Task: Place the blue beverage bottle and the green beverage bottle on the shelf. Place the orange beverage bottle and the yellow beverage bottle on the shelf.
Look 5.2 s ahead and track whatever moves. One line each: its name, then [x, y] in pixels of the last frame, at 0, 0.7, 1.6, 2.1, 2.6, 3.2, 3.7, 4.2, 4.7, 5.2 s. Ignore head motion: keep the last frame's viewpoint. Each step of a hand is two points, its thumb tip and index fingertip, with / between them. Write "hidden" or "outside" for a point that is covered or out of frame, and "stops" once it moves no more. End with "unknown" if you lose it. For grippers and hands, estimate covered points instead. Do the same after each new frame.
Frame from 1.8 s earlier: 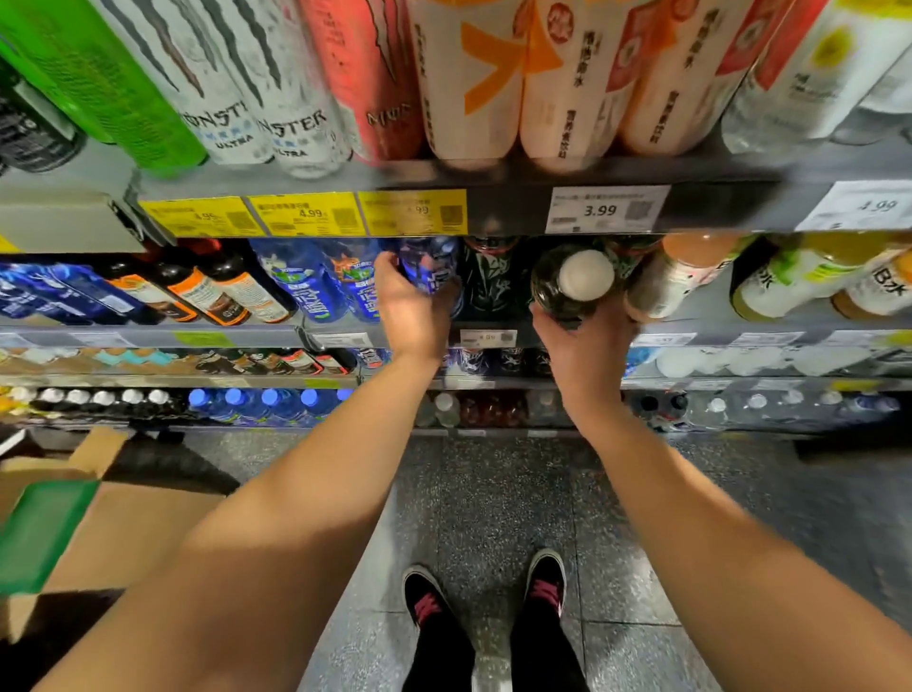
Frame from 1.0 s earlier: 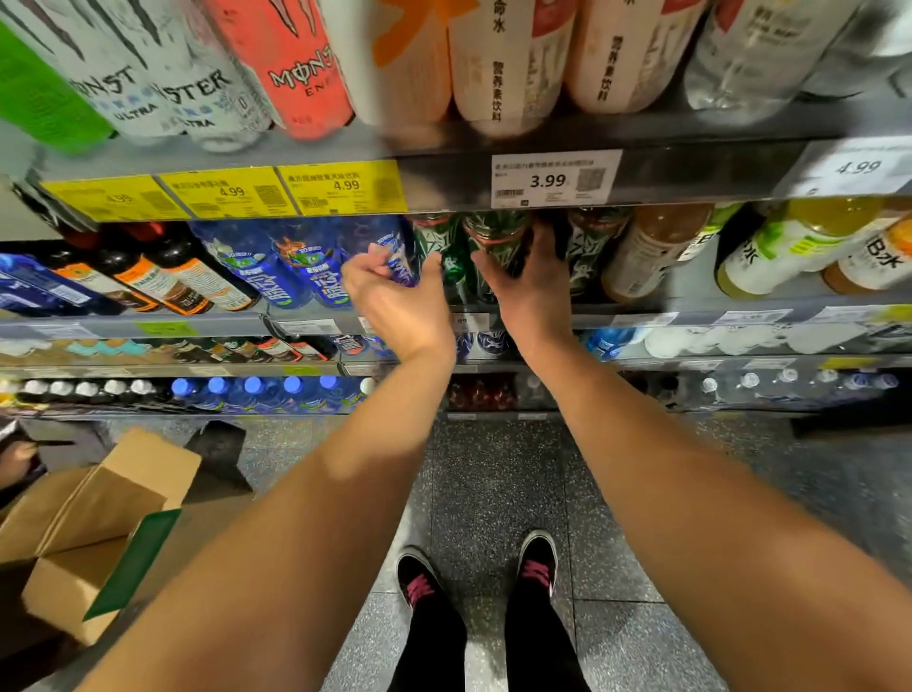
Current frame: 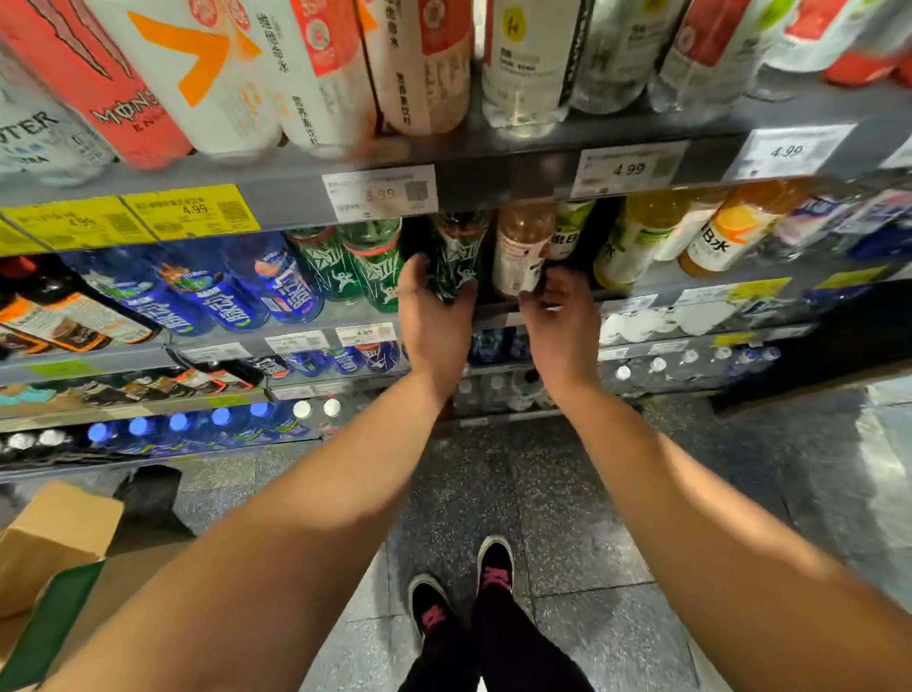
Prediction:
dark green bottle with white cap: [457, 255] [440, 252] [430, 255] stops
peach drink bottle with white label: [523, 248] [502, 248] [501, 241] [501, 238] [510, 239] [523, 276] [645, 271] [711, 256] [713, 240] [770, 211]
yellow drink bottle with lime label: [637, 240] [637, 240] [637, 240] [637, 240] [637, 240] [613, 229] stops
orange drink bottle with orange-slice label: [734, 228] [734, 228] [734, 228] [734, 228] [734, 228] [734, 228] [722, 215] [810, 252] [815, 250] [836, 269]
left hand: [473, 284]/[433, 262] [467, 263]/[407, 255] [531, 265]/[481, 253] [528, 270]/[480, 244] [543, 261]/[491, 245] [568, 287]/[518, 279] [690, 289]/[631, 280] [740, 283]/[686, 264] [745, 265]/[684, 247] [768, 242]/[736, 220]
right hand: [522, 295]/[543, 276] [490, 282]/[520, 257] [530, 254]/[560, 236] [538, 288]/[559, 261] [629, 289]/[645, 272] [615, 268]/[634, 244] [709, 237]/[761, 206] [789, 259]/[829, 245] [795, 265]/[856, 250] [822, 271]/[844, 263]

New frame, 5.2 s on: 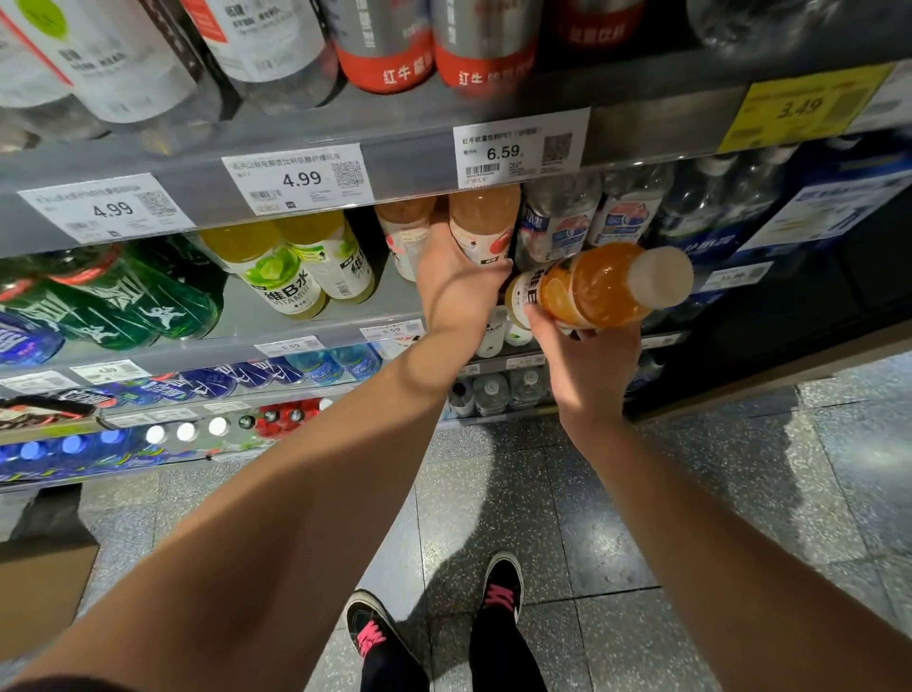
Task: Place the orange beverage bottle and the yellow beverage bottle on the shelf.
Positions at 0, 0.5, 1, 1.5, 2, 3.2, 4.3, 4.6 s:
peach drink bottle with white label: [483, 228] [465, 236] stops
yellow drink bottle with lime label: [268, 268] [268, 268] [260, 261] [200, 272] [193, 288] stops
yellow drink bottle with lime label: [331, 257] [331, 257] [331, 257] [331, 257] [325, 252] [260, 276] stops
orange drink bottle with orange-slice label: [591, 290] [571, 285] [463, 316] [370, 307] [405, 316] [473, 303] [528, 296] [565, 296]
left hand: [508, 262]/[465, 238] [455, 300]/[428, 279] [310, 285]/[256, 265] [251, 288]/[201, 281] [356, 272]/[294, 261] [398, 285]/[347, 270] [457, 280]/[407, 270] [501, 258]/[457, 238]
right hand: [522, 301]/[580, 285] [513, 309]/[556, 292] [423, 339]/[461, 320] [327, 325]/[397, 298] [370, 339]/[426, 320] [435, 325]/[479, 299] [476, 319]/[527, 295] [508, 315]/[563, 298]

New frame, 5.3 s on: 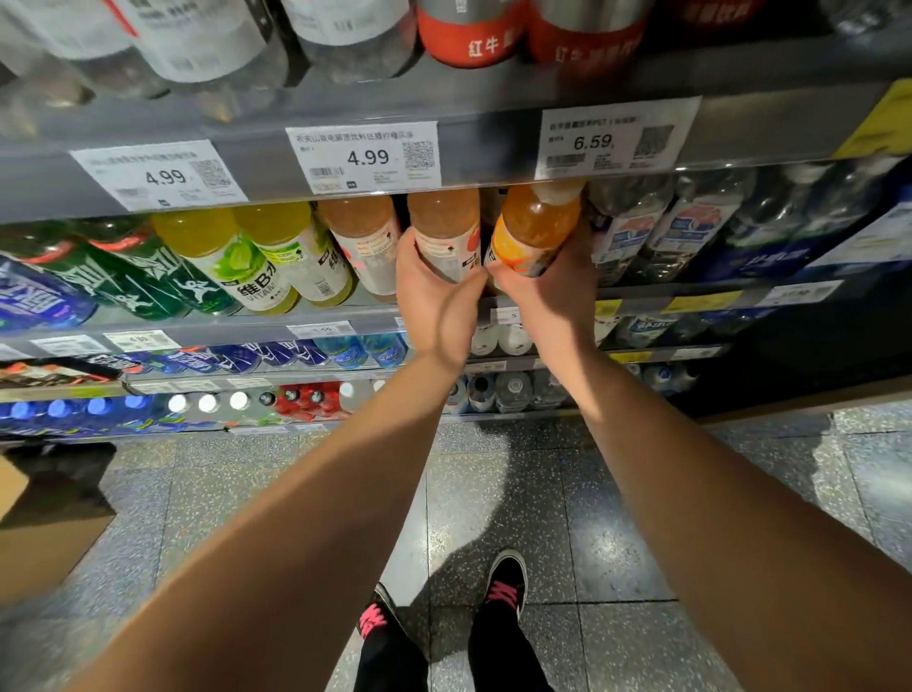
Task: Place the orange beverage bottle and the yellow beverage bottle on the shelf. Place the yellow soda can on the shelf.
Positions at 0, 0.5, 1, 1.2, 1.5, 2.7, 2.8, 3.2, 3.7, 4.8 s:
peach drink bottle with white label: [447, 235] [448, 244] [450, 258] [450, 258] [450, 258] hidden hidden hidden hidden hidden
orange drink bottle with orange-slice label: [532, 231] [508, 236] [504, 215] [504, 215] hidden hidden hidden hidden hidden hidden
left hand: [487, 268]/[435, 231] [467, 289]/[425, 261] [402, 316]/[372, 274] [333, 325]/[290, 270] [42, 319]/[6, 202] unknown
right hand: [487, 263]/[550, 221] [485, 276]/[523, 241] [477, 298]/[486, 300] [431, 292]/[461, 257] [88, 252]/[178, 213] unknown

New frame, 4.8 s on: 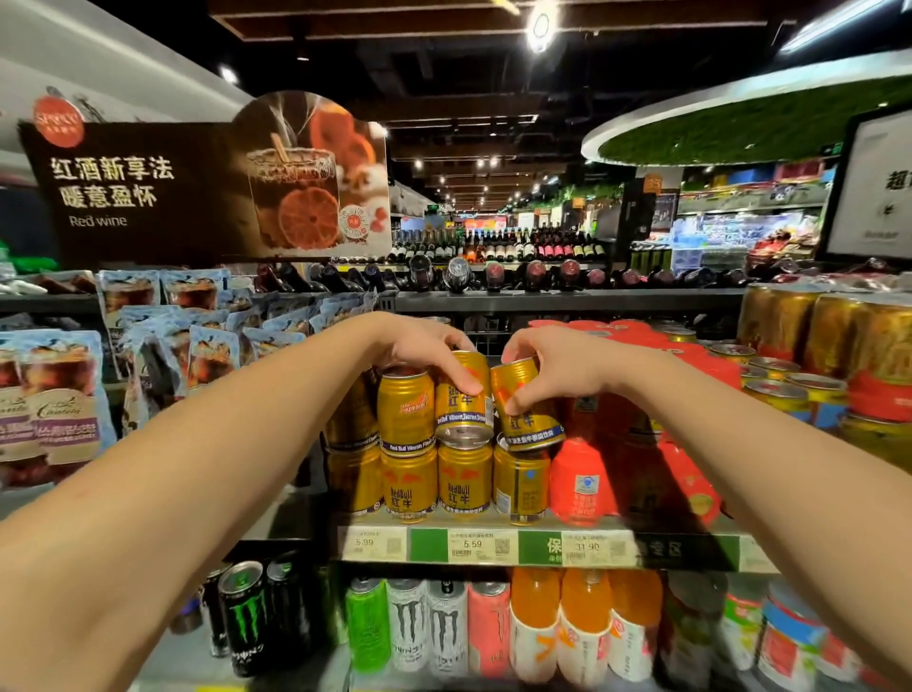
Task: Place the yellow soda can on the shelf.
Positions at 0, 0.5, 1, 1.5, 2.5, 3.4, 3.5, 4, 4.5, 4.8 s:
left hand: [475, 398]/[475, 374] [483, 407]/[481, 350] [482, 419]/[477, 354] [478, 411]/[476, 367] [473, 414]/[472, 359] [530, 631]/[510, 620] [532, 653]/[519, 642] [507, 612]/[488, 575] [507, 612]/[486, 599] [499, 602]/[481, 588]
right hand: [505, 410]/[506, 363] [521, 412]/[516, 357] [517, 425]/[503, 372] [527, 418]/[500, 355] [516, 415]/[501, 352] [586, 580]/[592, 578] [594, 615]/[598, 616] [592, 621]/[612, 589] [560, 618]/[572, 589] [533, 604]/[554, 583]

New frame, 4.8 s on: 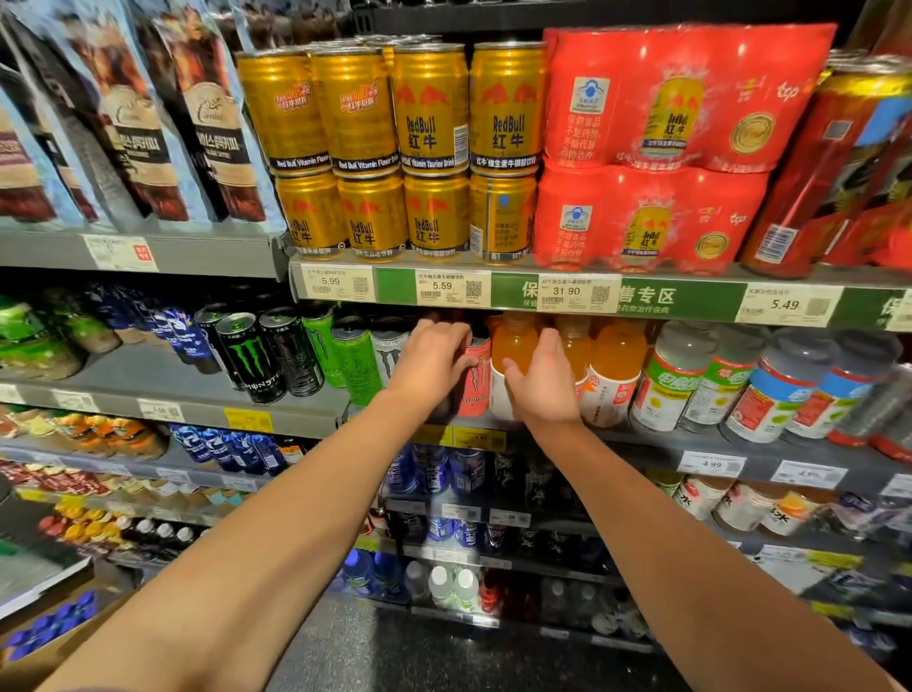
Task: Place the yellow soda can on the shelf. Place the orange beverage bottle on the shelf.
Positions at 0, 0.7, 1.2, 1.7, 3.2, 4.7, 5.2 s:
orange vitamin water bottle: [573, 354] [573, 354] [573, 354] [557, 364] [566, 368] stops
left hand: [477, 354]/[461, 343] [479, 359]/[470, 335] [475, 367]/[469, 351] [527, 391]/[498, 378] [521, 390]/[500, 376] [572, 403]/[552, 383] [569, 400]/[546, 376]
right hand: [510, 356]/[535, 341] [500, 356]/[533, 341] [510, 364]/[531, 334] [555, 378]/[571, 374] [537, 384]/[589, 354] [603, 372]/[644, 351] [591, 371]/[636, 357]

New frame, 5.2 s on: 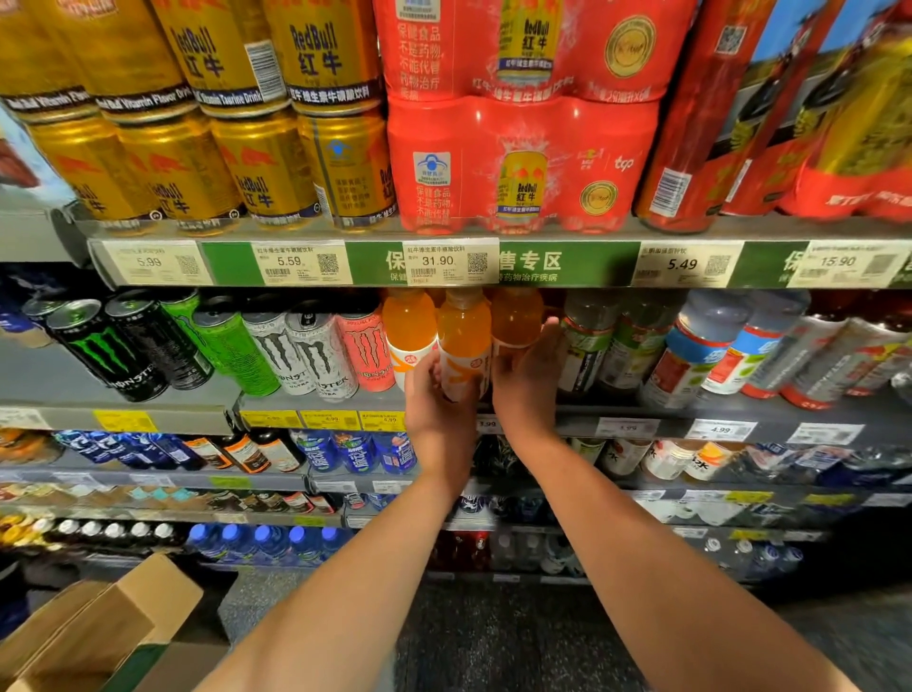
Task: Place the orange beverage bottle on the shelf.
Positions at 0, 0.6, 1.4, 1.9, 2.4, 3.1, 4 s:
left hand: [477, 376]/[450, 351] [472, 378]/[445, 345] [481, 376]/[442, 351] [582, 396]/[546, 369] [604, 367]/[562, 328] [605, 372]/[561, 344] [707, 370]/[666, 347]
right hand: [498, 343]/[548, 323] [486, 353]/[532, 334] [495, 379]/[539, 341] [646, 396]/[680, 387] [676, 370]/[713, 353] [666, 364]/[710, 354] [736, 358]/[764, 348]

